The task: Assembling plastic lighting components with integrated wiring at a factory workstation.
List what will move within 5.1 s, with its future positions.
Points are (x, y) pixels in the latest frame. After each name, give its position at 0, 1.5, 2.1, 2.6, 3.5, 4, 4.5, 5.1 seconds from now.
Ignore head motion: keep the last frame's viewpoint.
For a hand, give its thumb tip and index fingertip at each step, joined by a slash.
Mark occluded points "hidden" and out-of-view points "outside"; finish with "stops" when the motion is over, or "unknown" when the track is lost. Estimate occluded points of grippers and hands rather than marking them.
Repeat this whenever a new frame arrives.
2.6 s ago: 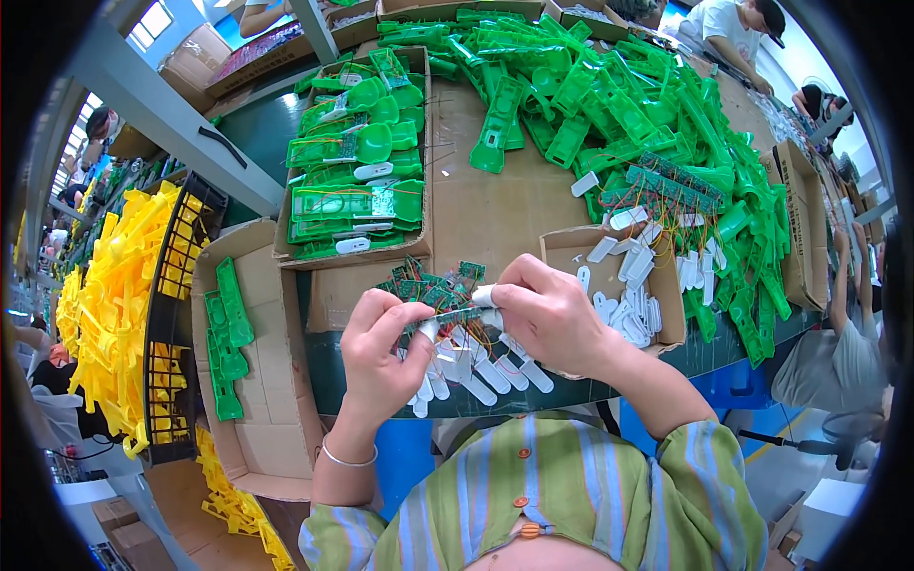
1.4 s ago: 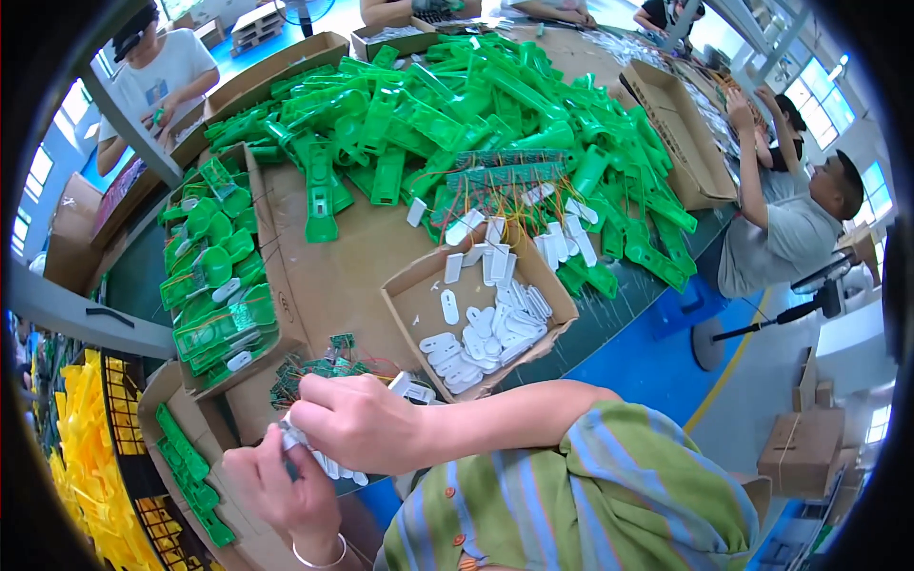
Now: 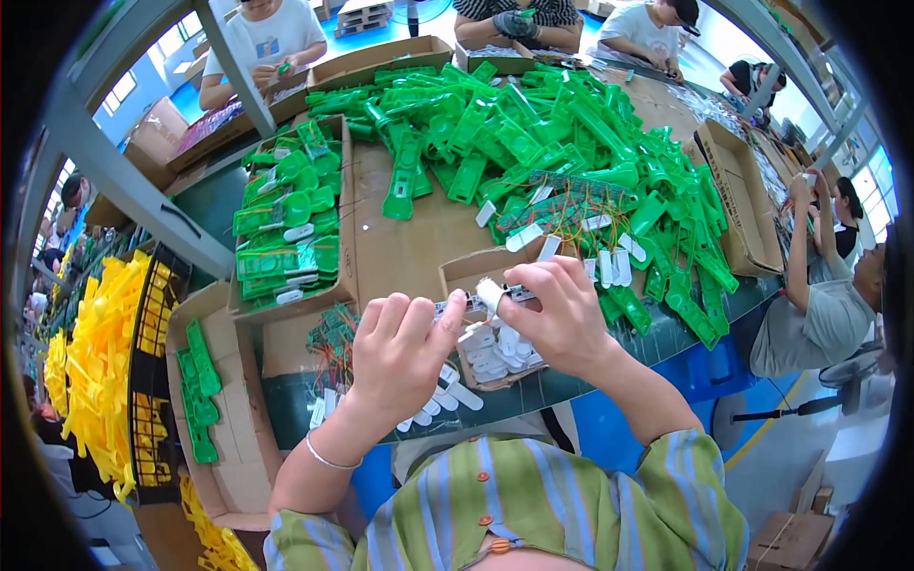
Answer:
circuit board strip with wires and white tabs: (478, 300) (358, 325) (366, 330) (370, 341) (379, 322) (381, 318) hidden hidden
circuit board strip with wires and white tabs: (583, 187) (583, 187) (583, 187) (583, 187) (583, 187) (583, 187) (536, 206) (455, 314)
left hand: (438, 330)/(455, 296) (355, 329)/(353, 327) (348, 344)/(347, 331) (348, 360)/(354, 341) (368, 335)/(365, 317) (358, 332)/(356, 314) (399, 304)/(400, 271) (410, 350)/(420, 316)
right hand: (512, 314)/(502, 300) (373, 326)/(374, 318) (392, 331)/(373, 303) (414, 337)/(398, 327) (406, 323)/(399, 316) (415, 309)/(408, 296) (585, 209)/(585, 199) (501, 333)/(487, 324)

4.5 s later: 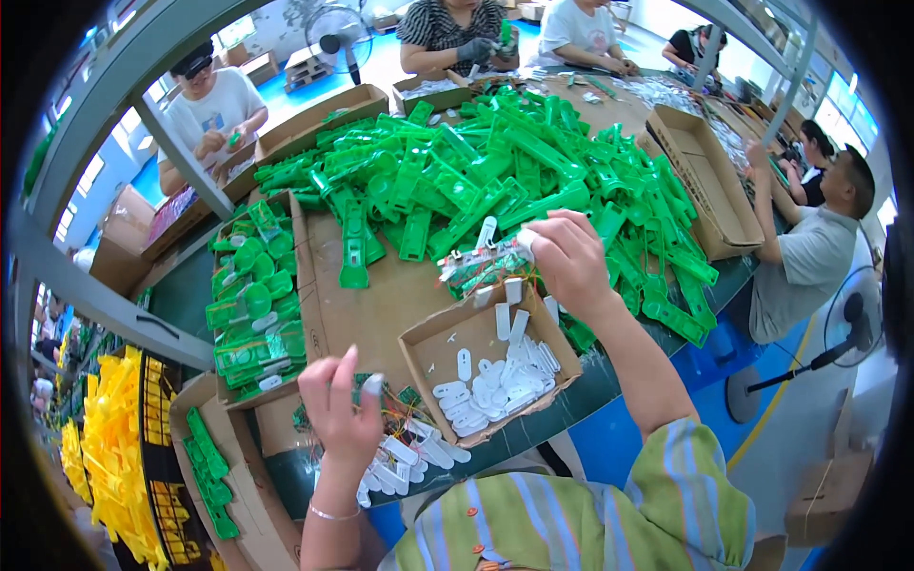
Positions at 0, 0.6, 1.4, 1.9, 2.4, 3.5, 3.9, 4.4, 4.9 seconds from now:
circuit board strip with wires and white tabs: (483, 258) (411, 392) (353, 389) (343, 391) (364, 385) (362, 395) (370, 392) (356, 393) hidden
left hand: (365, 382)/(357, 354) (375, 431)/(374, 404) (337, 407)/(334, 400) (330, 402)/(325, 390) (352, 405)/(346, 377) (342, 406)/(338, 397) (358, 410)/(354, 393) (338, 407)/(334, 391) (380, 384)/(380, 363)
right hand: (534, 250)/(531, 241) (459, 402)/(440, 400) (372, 382)/(370, 376) (360, 397)/(350, 379) (395, 379)/(381, 372) (392, 390)/(383, 386) (393, 388)/(384, 380) (397, 377)/(388, 366) (541, 252)/(530, 245)

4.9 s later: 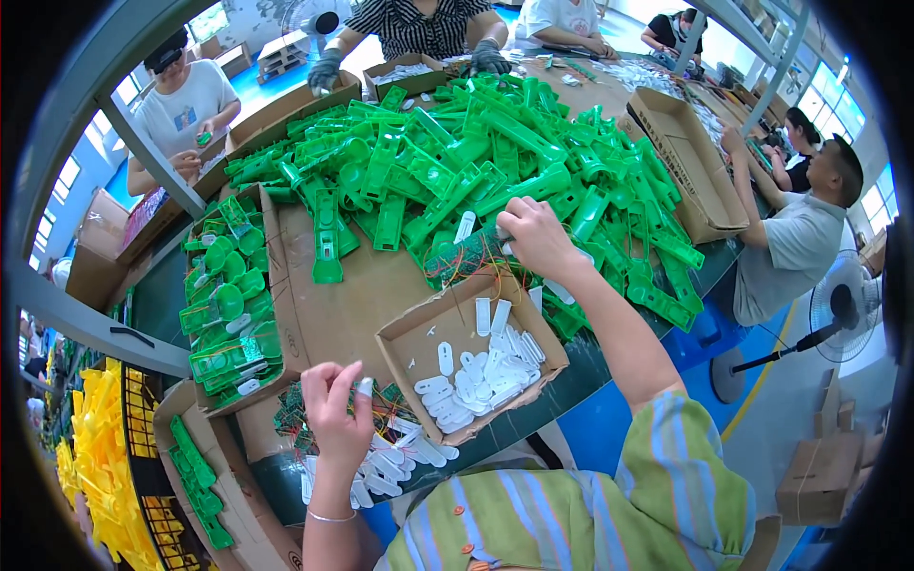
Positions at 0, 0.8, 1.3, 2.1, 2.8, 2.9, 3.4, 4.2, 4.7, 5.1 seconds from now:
circuit board strip with wires and white tabs: (468, 250) (486, 195) (462, 95) (437, 278) (368, 453) (360, 465) (316, 490) (331, 389) (341, 400) (348, 413)
left hand: (358, 387)/(357, 366) (436, 209)/(447, 190) (381, 134)/(399, 94) (251, 287)/(240, 260) (338, 475)/(336, 460) (340, 488)/(337, 476) (298, 511)/(282, 489) (326, 400)/(320, 395) (314, 416)/(310, 410) (335, 433)/(334, 418)
right hand: (519, 240)/(507, 233) (533, 194)/(523, 172) (545, 103)/(529, 72) (517, 284)/(509, 251) (444, 437)/(405, 419) (428, 451)/(401, 445) (366, 469)/(344, 469) (351, 389)/(347, 383) (373, 398)/(340, 369) (386, 394)/(369, 394)

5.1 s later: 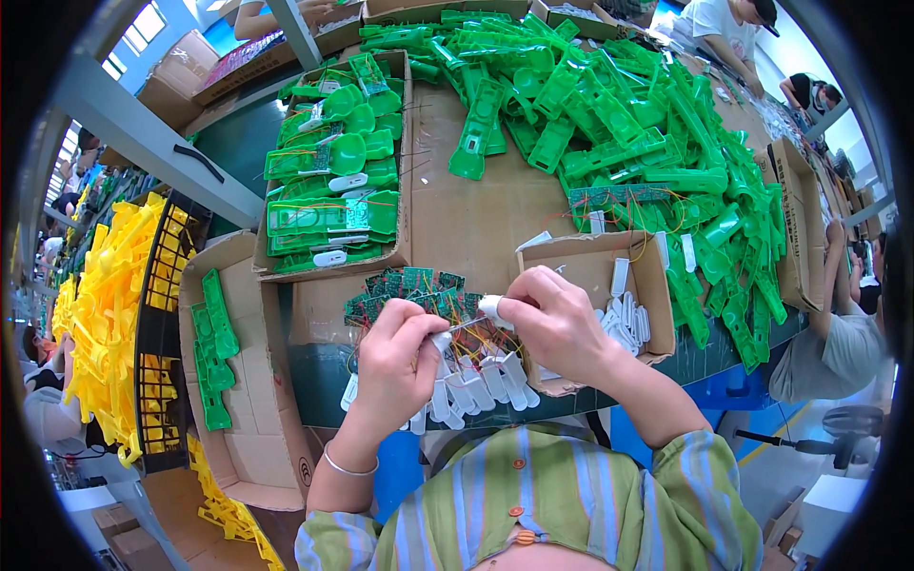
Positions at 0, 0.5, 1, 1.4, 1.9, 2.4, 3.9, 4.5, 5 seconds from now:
circuit board strip with wires and white tabs: (464, 324) (456, 293) (423, 306) hidden hidden hidden hidden hidden hidden
circuit board strip with wires and white tabs: (618, 196) (618, 196) (618, 196) (618, 196) (587, 243) (520, 303) (447, 297) (466, 310) (456, 280)
left hand: (432, 341)/(443, 325) (430, 306)/(430, 295) (418, 313)/(420, 303) (415, 297)/(409, 265) (558, 286)/(592, 241) (487, 349)/(521, 318) (419, 308)/(428, 301) (421, 325)/(440, 306) (422, 282)/(423, 276)
right hand: (512, 316)/(500, 310) (492, 303)/(481, 293) (449, 304)/(452, 296) (583, 208)/(574, 190) (653, 245)/(663, 240) (596, 337)/(582, 330) (478, 304)/(470, 274) (506, 301)/(501, 294) (488, 291)/(486, 277)

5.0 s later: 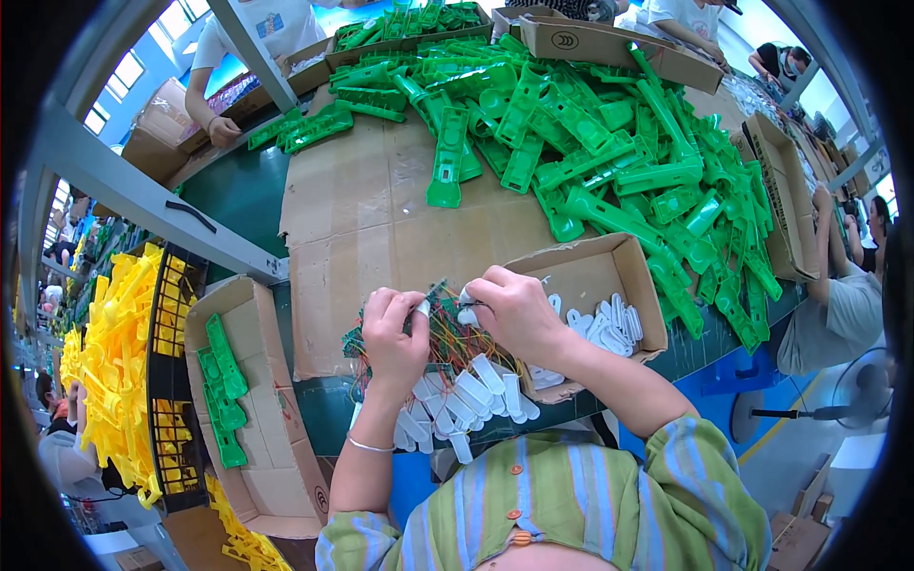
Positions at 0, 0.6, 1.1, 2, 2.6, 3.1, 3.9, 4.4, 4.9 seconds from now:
empty cardboard tray: (780, 196) (780, 196) (780, 196) (780, 196) (780, 196) (780, 196) (786, 198) (522, 90) (313, 237)
small bunch of green plastic shells: (303, 128) (303, 128) (303, 128) (303, 141) (353, 155) (388, 198) (392, 204) hidden hidden
left hand: (414, 310)/(414, 304) (420, 312)/(419, 299) (372, 352)/(337, 329) (298, 133)/(269, 129) (341, 144)/(331, 147) (392, 183)/(383, 172) (346, 228)/(332, 215) (343, 233)/(358, 224) (313, 440)/(278, 428)
right hand: (478, 312)/(473, 299) (453, 304)/(454, 297) (661, 125)/(676, 123) (573, 154)/(565, 113) (567, 211)/(557, 183) (587, 242)/(593, 220) (810, 211)/(811, 207) (740, 122)/(721, 104) (414, 208)/(378, 212)

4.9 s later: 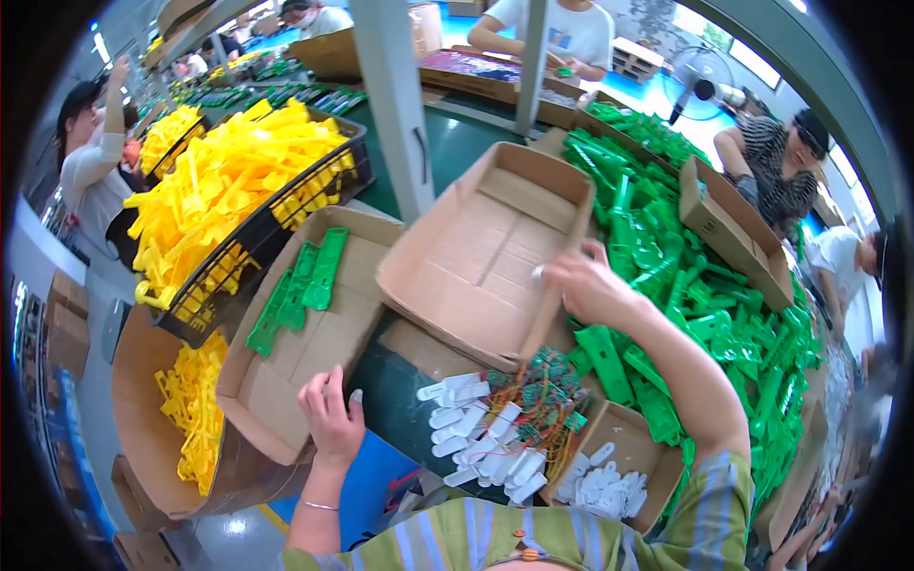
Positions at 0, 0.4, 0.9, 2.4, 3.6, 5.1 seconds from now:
empty cardboard tray: (488, 254) (491, 278) (416, 386) (411, 372) (471, 327) (471, 327)
cardboard tray with a few green shells: (310, 328) (304, 339) (239, 364) (265, 376) stops
small cardboard box of white covers: (614, 468) (614, 468) (614, 468) (614, 468) (614, 481) (640, 456)
left hand: (350, 395)/(334, 365) (318, 416)/(315, 417) (256, 424)/(256, 425) (425, 429)/(433, 394) (523, 440)/(556, 407) (446, 432)/(452, 410)
right hand: (575, 297)/(549, 278) (558, 359)/(551, 357) (533, 475)/(530, 465) (657, 431)/(682, 404) (588, 545)/(602, 533) (642, 433)/(639, 425)

